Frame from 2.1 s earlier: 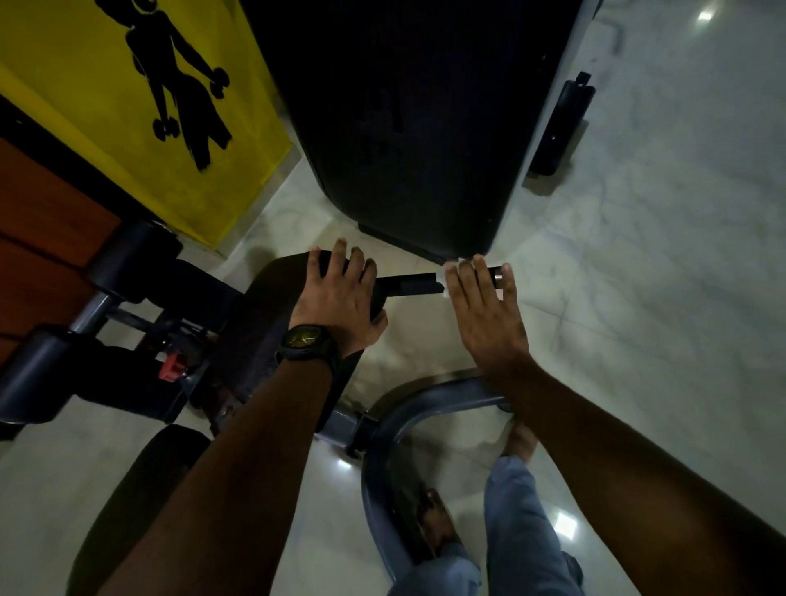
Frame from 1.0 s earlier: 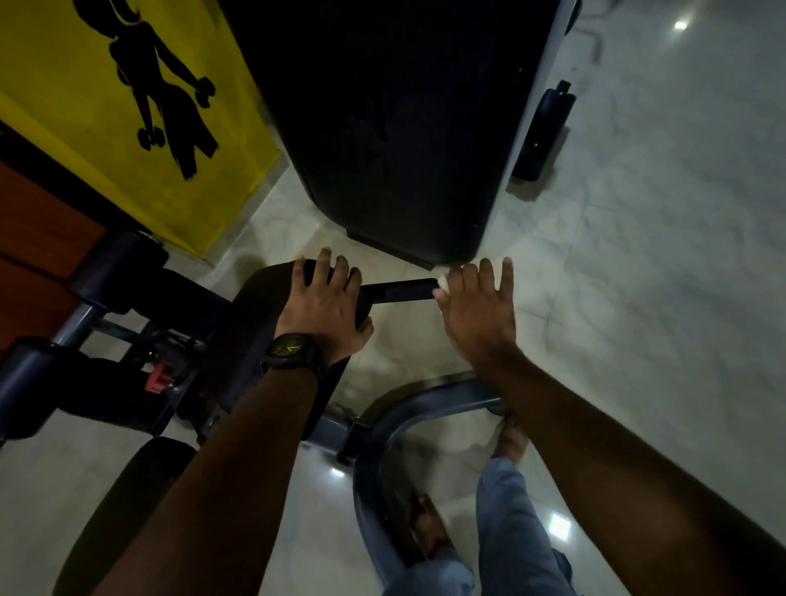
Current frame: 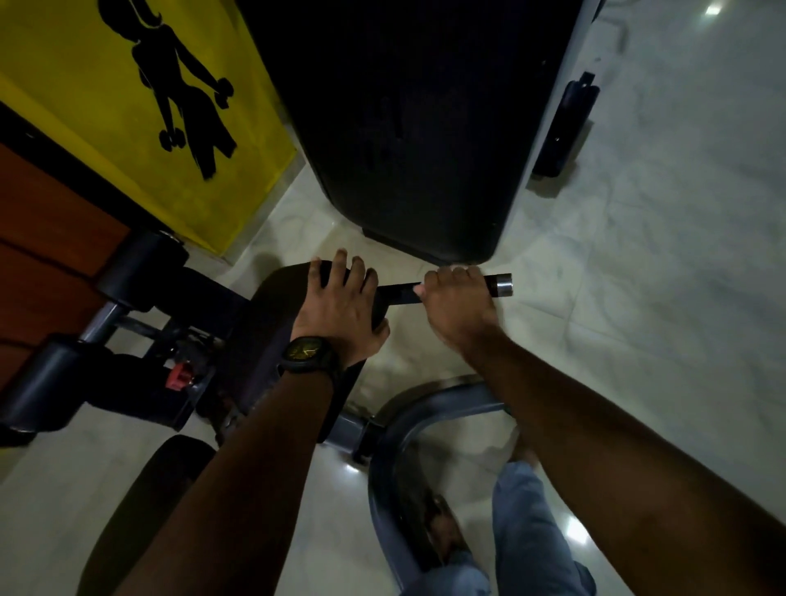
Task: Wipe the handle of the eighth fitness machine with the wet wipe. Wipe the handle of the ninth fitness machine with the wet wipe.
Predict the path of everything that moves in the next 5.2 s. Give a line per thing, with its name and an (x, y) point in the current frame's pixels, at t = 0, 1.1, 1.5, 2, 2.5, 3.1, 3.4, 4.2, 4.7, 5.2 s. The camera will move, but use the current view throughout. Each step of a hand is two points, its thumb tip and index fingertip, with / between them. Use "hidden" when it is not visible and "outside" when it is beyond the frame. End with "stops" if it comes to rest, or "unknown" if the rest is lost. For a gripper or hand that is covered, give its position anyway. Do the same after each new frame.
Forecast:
white wet wipe: hidden (285, 288) outside hidden hidden hidden hidden outside outside outside
left hand: (391, 318)/(371, 265) (261, 288)/(264, 279) outside unknown
right hand: (423, 288)/(437, 283) (288, 286)/(266, 251) outside unknown

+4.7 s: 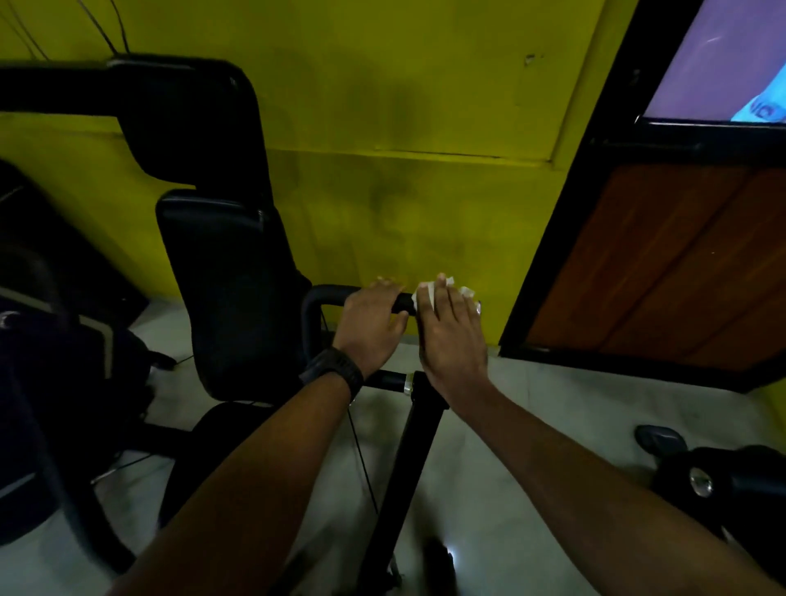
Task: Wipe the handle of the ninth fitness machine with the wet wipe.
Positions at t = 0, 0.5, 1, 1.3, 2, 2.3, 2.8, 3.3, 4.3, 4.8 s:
white wet wipe: (440, 292) (434, 292) (416, 292) (416, 292) (419, 293) (439, 301) (434, 298) (410, 292) (420, 295) (415, 287)
left hand: (406, 312)/(400, 285) (380, 322)/(371, 276) (377, 326)/(370, 276) (377, 324)/(371, 276) (379, 322)/(371, 276) (381, 321)/(372, 276) (380, 319)/(371, 274) (374, 320)/(368, 274) (366, 323)/(361, 276) (367, 322)/(364, 278)
right hand: (426, 319)/(428, 284) (425, 313)/(426, 295) (412, 295)/(426, 293) (429, 303)/(421, 294) (428, 317)/(424, 290) (406, 335)/(421, 314) (438, 340)/(438, 295) (415, 292)/(424, 305) (428, 326)/(422, 287) (420, 289)/(434, 313)

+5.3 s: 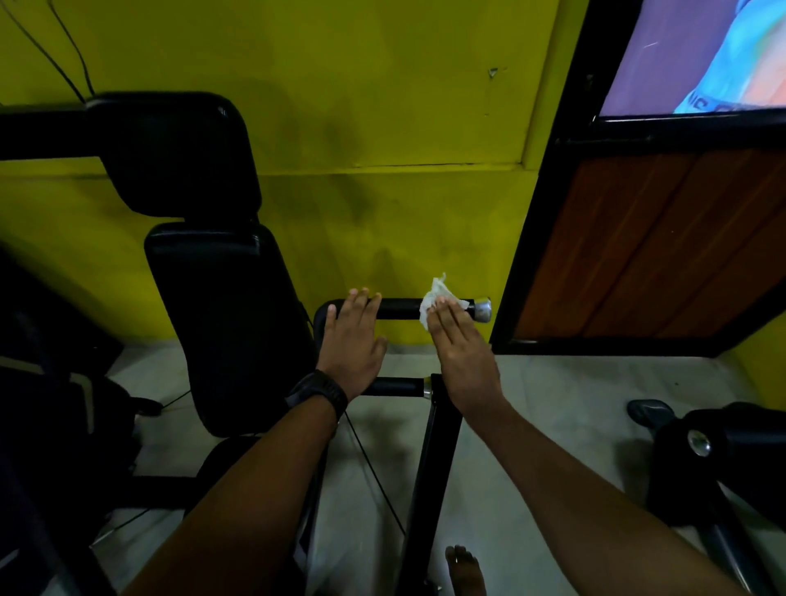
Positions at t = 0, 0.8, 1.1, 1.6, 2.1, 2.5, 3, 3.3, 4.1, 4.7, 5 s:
white wet wipe: (438, 299) (416, 300) (397, 300) (390, 292) (396, 297) (403, 297) (403, 298) (387, 297) (388, 297) (373, 295) (356, 300)
left hand: (383, 330)/(373, 288) (372, 334)/(360, 289) (372, 334)/(361, 289) (368, 333)/(359, 289) (367, 334)/(358, 290) (365, 336)/(360, 290) (361, 333)/(349, 287) (359, 333)/(350, 288) (335, 334)/(337, 289) (328, 339)/(330, 291) (323, 342)/(329, 292)
right hand: (451, 346)/(437, 306) (417, 330)/(409, 300) (397, 299)/(405, 309) (393, 290)/(405, 309) (410, 322)/(402, 299) (413, 330)/(394, 300) (424, 338)/(398, 307) (398, 315)/(399, 307) (406, 340)/(377, 305) (387, 338)/(359, 315) (364, 312)/(363, 307)

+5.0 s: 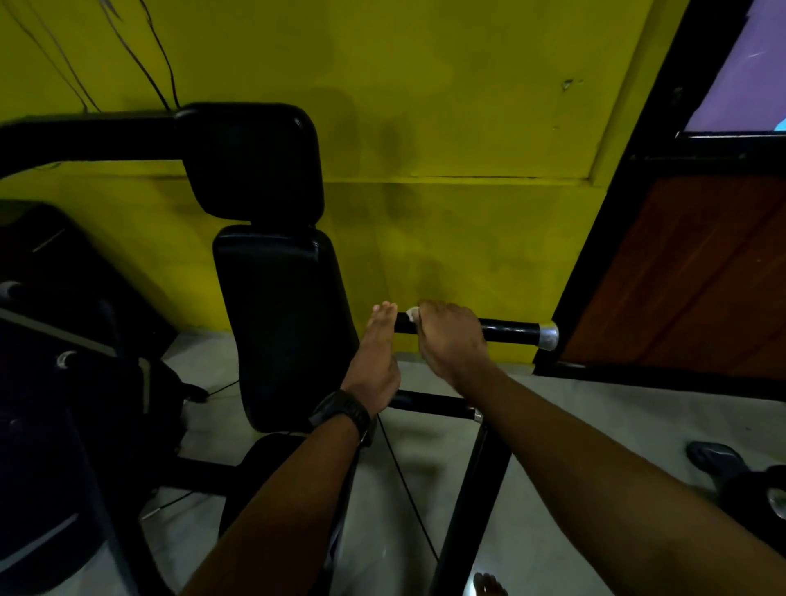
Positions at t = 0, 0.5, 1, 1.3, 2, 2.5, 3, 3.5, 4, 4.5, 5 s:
white wet wipe: (414, 315) (403, 316) (417, 311) (399, 324) (403, 310) (407, 337) (411, 362) (416, 381) (410, 386) stops
left hand: (378, 354)/(387, 305) (380, 357)/(385, 307) (390, 360)/(379, 309) (400, 364)/(376, 311) (386, 380)/(366, 322) (379, 383)/(369, 319) (389, 404)/(372, 333) stops
right hand: (420, 327)/(420, 322) (413, 326)/(420, 322) (417, 344)/(404, 312) (414, 336)/(414, 303) (403, 344)/(398, 318) (381, 332)/(386, 331) (407, 418)/(400, 374) (386, 414)/(402, 387) (395, 390)/(408, 399) (418, 438)/(407, 395) (396, 393)/(411, 394)

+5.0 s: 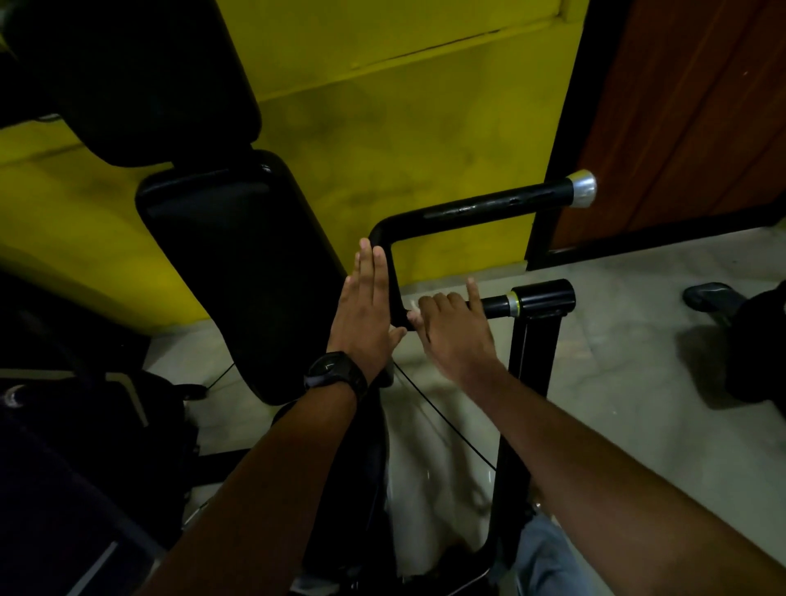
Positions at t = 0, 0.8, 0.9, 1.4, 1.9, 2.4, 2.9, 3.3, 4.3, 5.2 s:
white wet wipe: (428, 306) (434, 303) (433, 304) (456, 300) (447, 303) (439, 306) (440, 304) (441, 301) (461, 277) hidden
right hand: (416, 312)/(430, 310) (453, 338)/(431, 306) (452, 331)/(432, 305) (446, 332)/(448, 301) (448, 313)/(444, 295) (455, 325)/(448, 302) (478, 358)/(451, 307) (443, 311)/(451, 314) (490, 338)/(469, 284) (460, 308)/(470, 299)

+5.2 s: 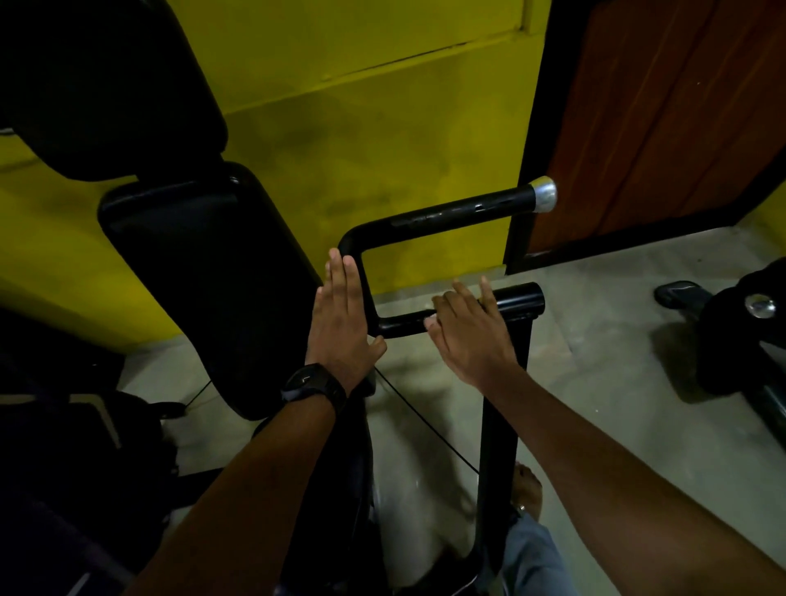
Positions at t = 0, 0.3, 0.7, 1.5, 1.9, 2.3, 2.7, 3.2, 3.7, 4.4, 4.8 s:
white wet wipe: hidden hidden (455, 287) (449, 313) (437, 303) (447, 300) (434, 318) (413, 301) (359, 298) (361, 266) (353, 265)
left hand: (386, 339)/(342, 258) (386, 337)/(341, 257) (387, 340)/(341, 259) (386, 340)/(342, 258) (389, 340)/(341, 257) (387, 341)/(341, 256) (384, 341)/(342, 257) (372, 335)/(341, 258) (326, 314)/(340, 254) (328, 262)/(376, 214) (336, 252)/(375, 222)
right hand: (432, 315)/(443, 306) (428, 312)/(449, 314) (481, 341)/(460, 296) (463, 321)/(471, 306) (440, 296)/(461, 317) (464, 357)/(445, 309) (453, 354)/(440, 302) (424, 302)/(421, 292) (366, 304)/(373, 274) (353, 284)/(370, 257) (324, 281)/(357, 254)

